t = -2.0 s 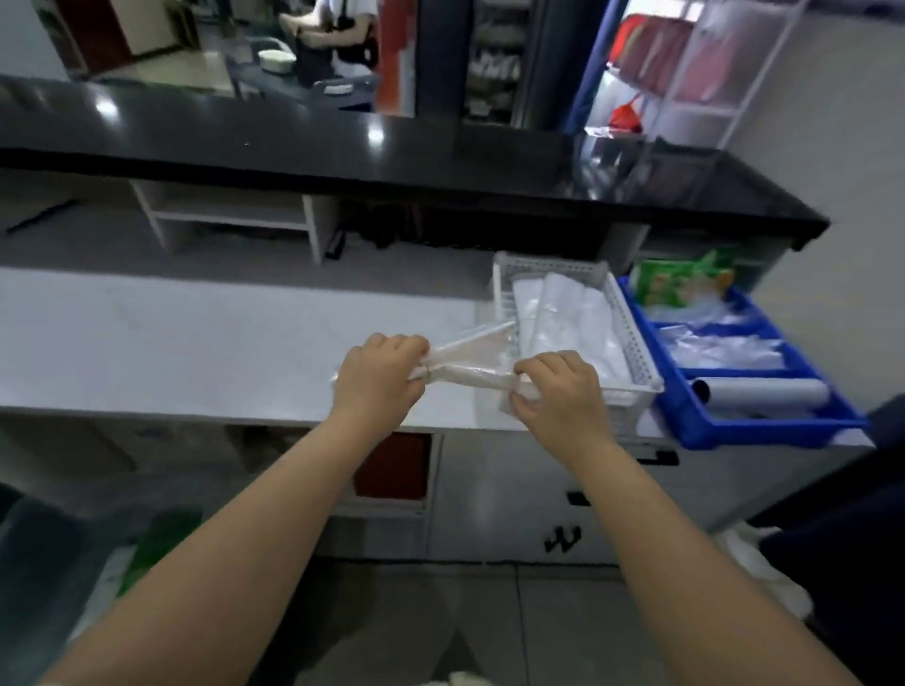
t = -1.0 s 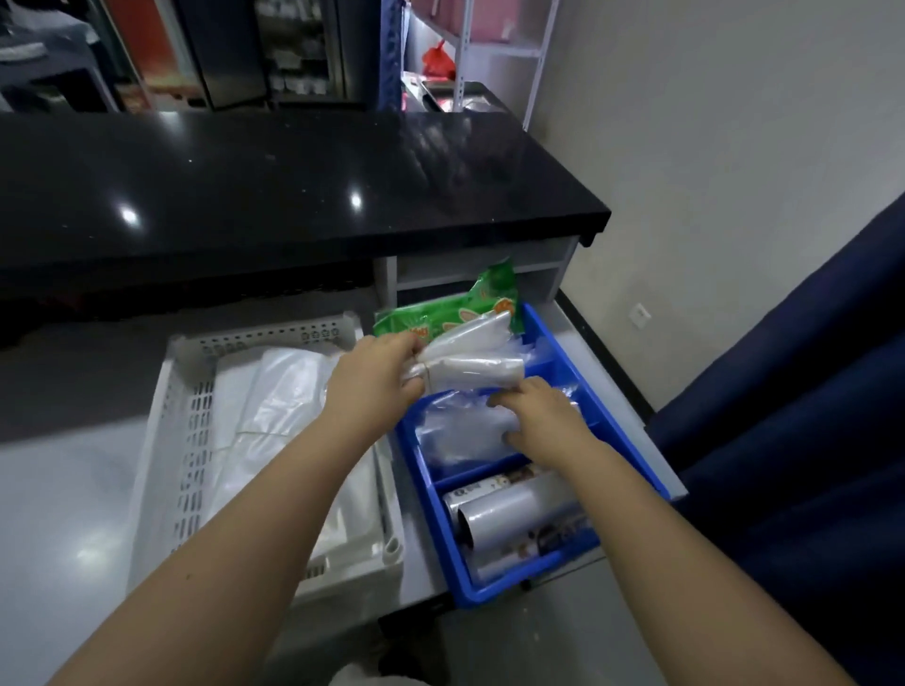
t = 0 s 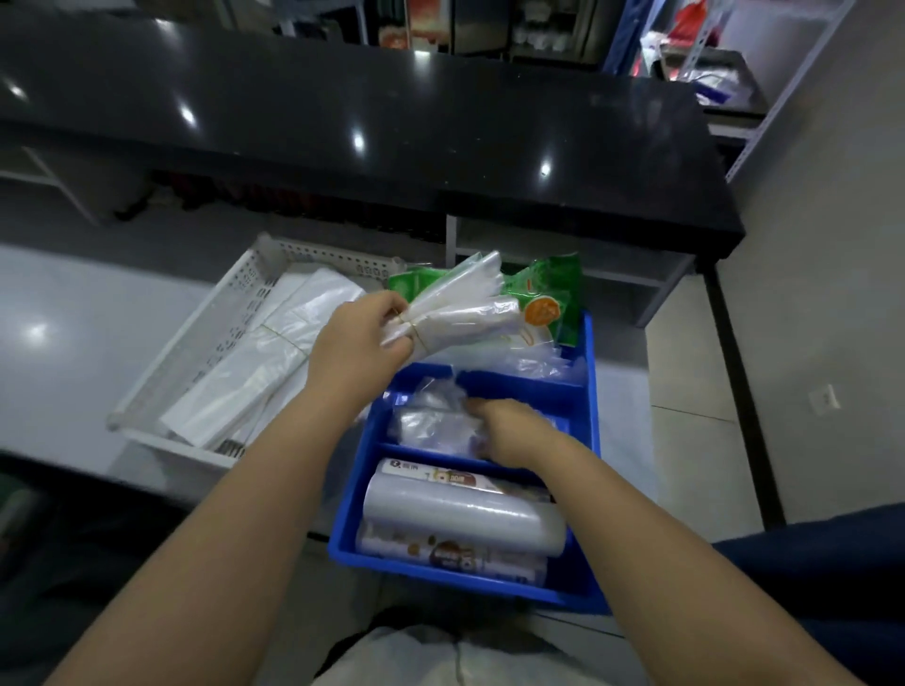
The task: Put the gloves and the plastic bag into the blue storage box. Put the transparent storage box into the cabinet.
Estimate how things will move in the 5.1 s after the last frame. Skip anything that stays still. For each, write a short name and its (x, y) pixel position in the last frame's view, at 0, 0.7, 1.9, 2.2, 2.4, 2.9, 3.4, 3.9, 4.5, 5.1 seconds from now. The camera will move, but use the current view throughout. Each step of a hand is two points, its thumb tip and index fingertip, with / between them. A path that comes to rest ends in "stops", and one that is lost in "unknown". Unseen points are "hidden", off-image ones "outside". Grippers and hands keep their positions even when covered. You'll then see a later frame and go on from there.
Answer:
banded bundle of plastic bags: (436, 315) (517, 390) (479, 391) (475, 394) (432, 402) (432, 402) hidden hidden hidden hidden
loose clear plastic gloves: (438, 423) (509, 451) (475, 435) (453, 436) (453, 436) (453, 436) hidden hidden hidden hidden
left hand: (409, 335)/(409, 310) (483, 392)/(496, 379) (443, 423)/(461, 400) (422, 385)/(428, 358) (368, 366)/(371, 336) outside outside outside outside outside
right hand: (475, 441)/(457, 402) (578, 497)/(551, 457) (520, 445)/(507, 433) (509, 409)/(501, 373) (460, 371)/(436, 343) (32, 529)/outside outside outside outside outside

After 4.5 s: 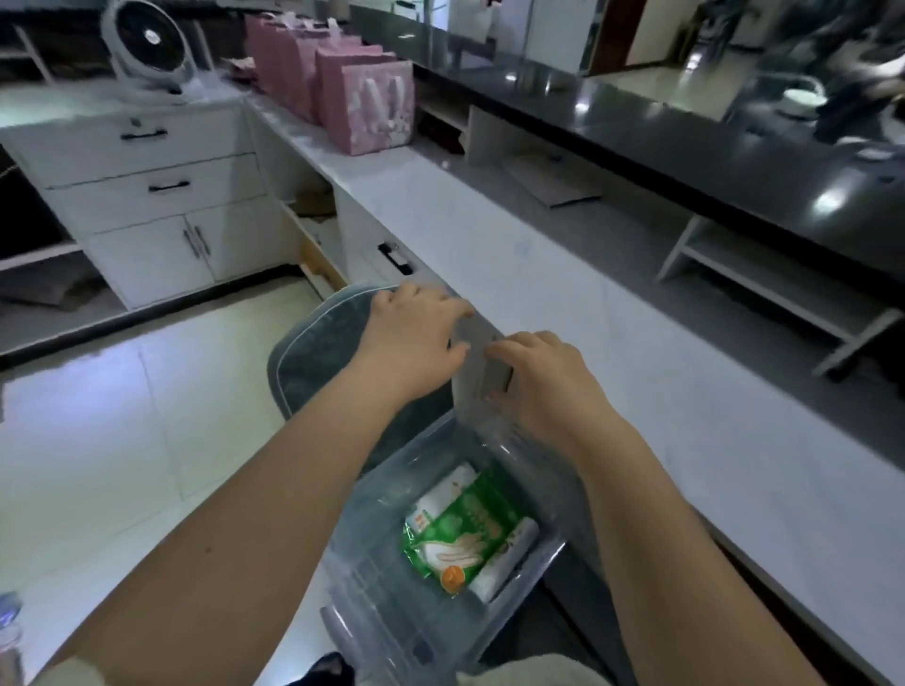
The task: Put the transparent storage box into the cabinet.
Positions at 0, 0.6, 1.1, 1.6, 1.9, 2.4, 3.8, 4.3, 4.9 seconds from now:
transparent storage box: (445, 545) (445, 545) (442, 532) (448, 547) (481, 671) outside hidden hidden hidden
left hand: (467, 337)/(469, 303) (461, 476)/(489, 449) (362, 540)/(398, 489) (318, 542)/(364, 499) (341, 610)/(407, 582) outside unknown
right hand: (489, 393)/(483, 349) (485, 537)/(506, 502) (429, 666)/(480, 633) outside/(464, 674) outside unknown

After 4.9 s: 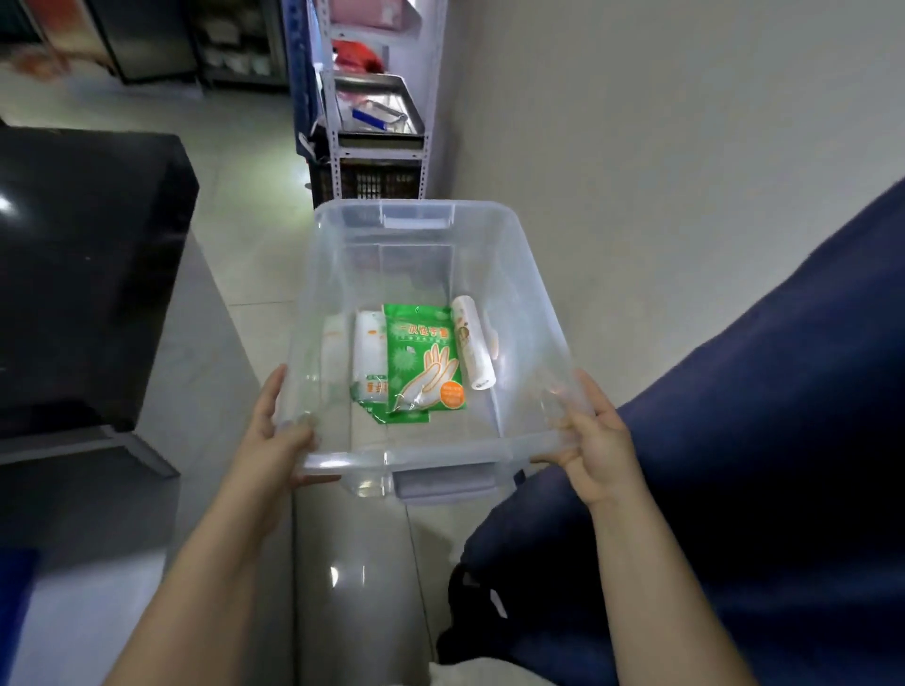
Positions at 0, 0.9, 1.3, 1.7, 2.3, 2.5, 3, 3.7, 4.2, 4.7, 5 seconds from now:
transparent storage box: (431, 347) (341, 159) (278, 99) (215, 49) (196, 50) (210, 47) (244, 55) (257, 75) (286, 103) (306, 123) (311, 133)
left hand: (317, 424)/(290, 366) (295, 180)/(270, 147) (233, 112)/(209, 80) (185, 47)/(159, 23) (148, 32)/(133, 14) (158, 25)/(147, 5) (190, 24)/(194, 17) (212, 36)/(229, 28) (249, 60)/(268, 60) (275, 83)/(294, 84) (276, 96)/(291, 96)
right hand: (554, 402)/(560, 372) (413, 152)/(410, 140) (340, 84)/(340, 79) (272, 38)/(276, 43) (235, 37)/(241, 39) (239, 35)/(247, 38) (254, 42)/(261, 44) (223, 61)/(237, 60) (250, 86)/(267, 96) (270, 106)/(286, 115) (275, 119)/(290, 126)

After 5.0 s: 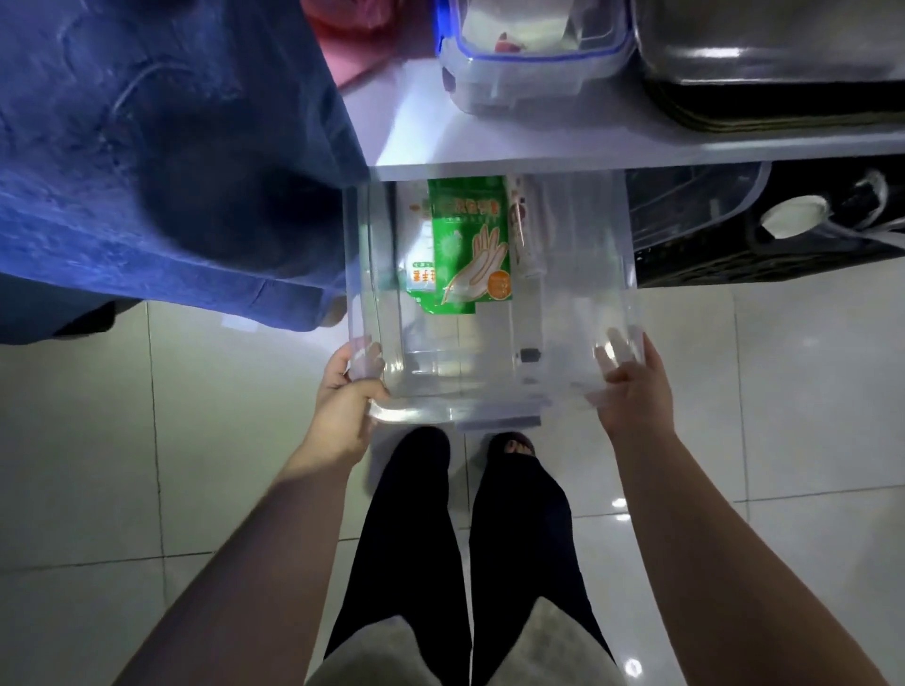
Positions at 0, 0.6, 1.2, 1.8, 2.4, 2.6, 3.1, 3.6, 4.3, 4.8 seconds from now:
transparent storage box: (489, 283) (525, 327) (537, 302) (503, 259) (503, 250) (502, 250) (435, 235) stops
transparent box lid: (690, 202) (690, 202) (690, 202) (690, 202) (690, 202) (690, 202) (690, 202) (690, 202) (690, 217) (713, 250)
left hand: (382, 402)/(374, 343) (400, 490)/(399, 413) (416, 433)/(413, 367) (410, 334)/(409, 306) (390, 314)/(387, 295) (395, 315)/(384, 305) (659, 243)/(669, 224) (730, 222)/(717, 197) (749, 281)/(702, 232) (740, 302)/(759, 263)
right hand: (605, 387)/(623, 334) (666, 434)/(670, 407) (678, 415)/(681, 361) (627, 340)/(626, 307) (603, 332)/(625, 290) (616, 324)/(639, 299) (715, 320)/(710, 312) (620, 262)/(609, 258) (575, 294)/(565, 285) (594, 323)/(602, 317)

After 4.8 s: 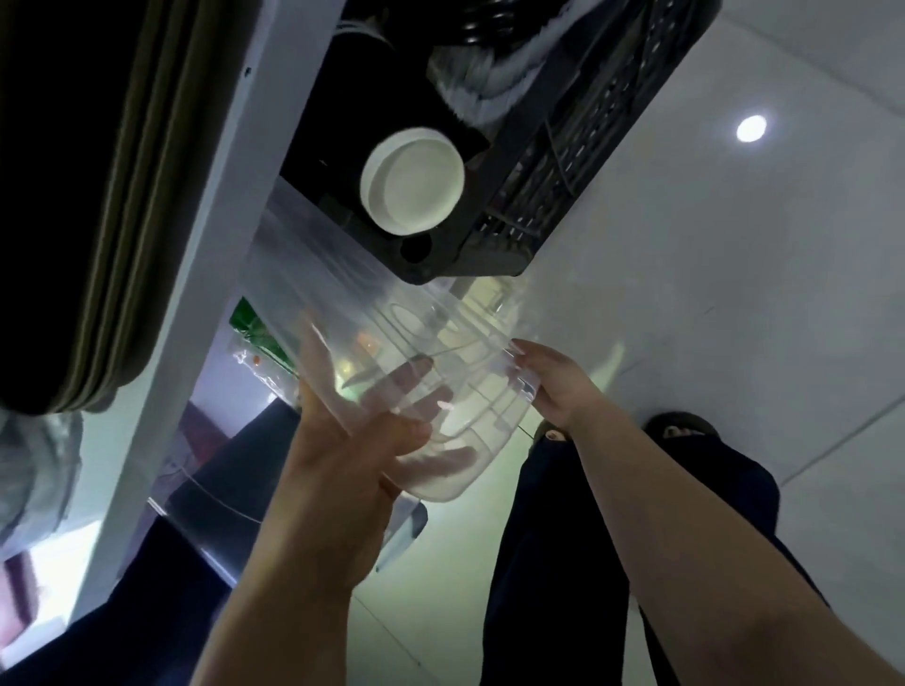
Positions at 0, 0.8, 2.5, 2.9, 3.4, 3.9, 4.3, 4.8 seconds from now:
transparent box lid: (382, 339) (375, 360) (336, 465) (305, 543) outside outside (179, 634) (205, 592)
left hand: (435, 418)/(400, 348) (426, 476)/(355, 343) (284, 623)/(253, 550) outside/(249, 567) outside/(228, 648) outside/(245, 666) outside/(241, 664) (255, 655)/(255, 633)
right hand: (512, 359)/(508, 350) (518, 379)/(511, 350) (556, 449)/(565, 405) (572, 528)/(569, 470) (552, 651)/(550, 640) (476, 640)/(486, 577) (373, 545)/(379, 477) (382, 498)/(397, 453)

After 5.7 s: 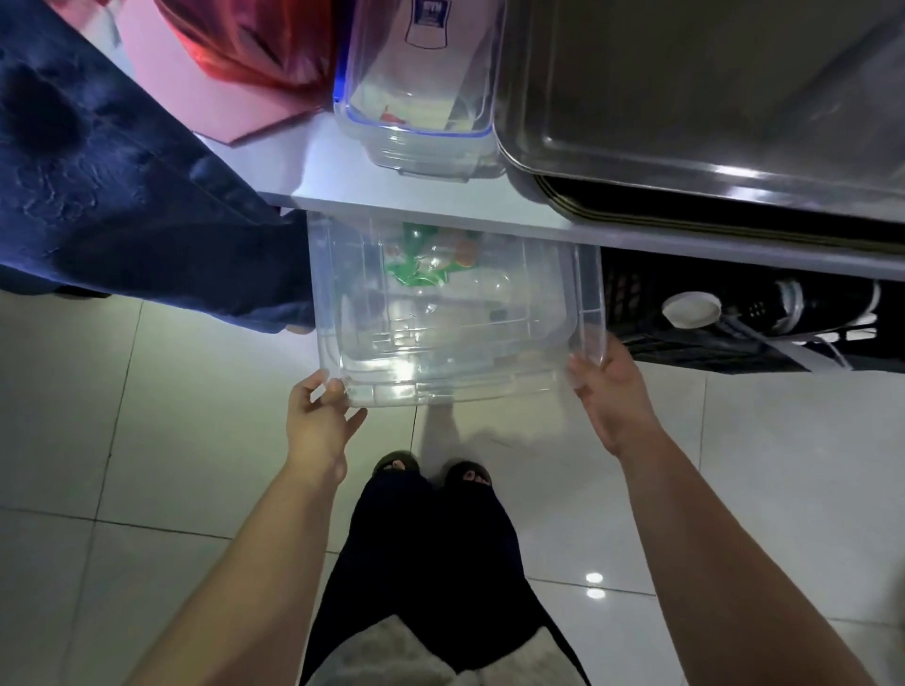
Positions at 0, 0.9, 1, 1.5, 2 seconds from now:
transparent box lid: (457, 304) (442, 289) (437, 286) stops
left hand: (338, 380)/(331, 376) (335, 364)/(335, 356) (325, 354)/(327, 347) (342, 346)/(310, 318) (402, 374)/(419, 325)
right hand: (566, 356)/(579, 329) (551, 343)/(553, 335) (545, 349)/(545, 344) (500, 364)/(542, 325) (456, 372)/(455, 327)

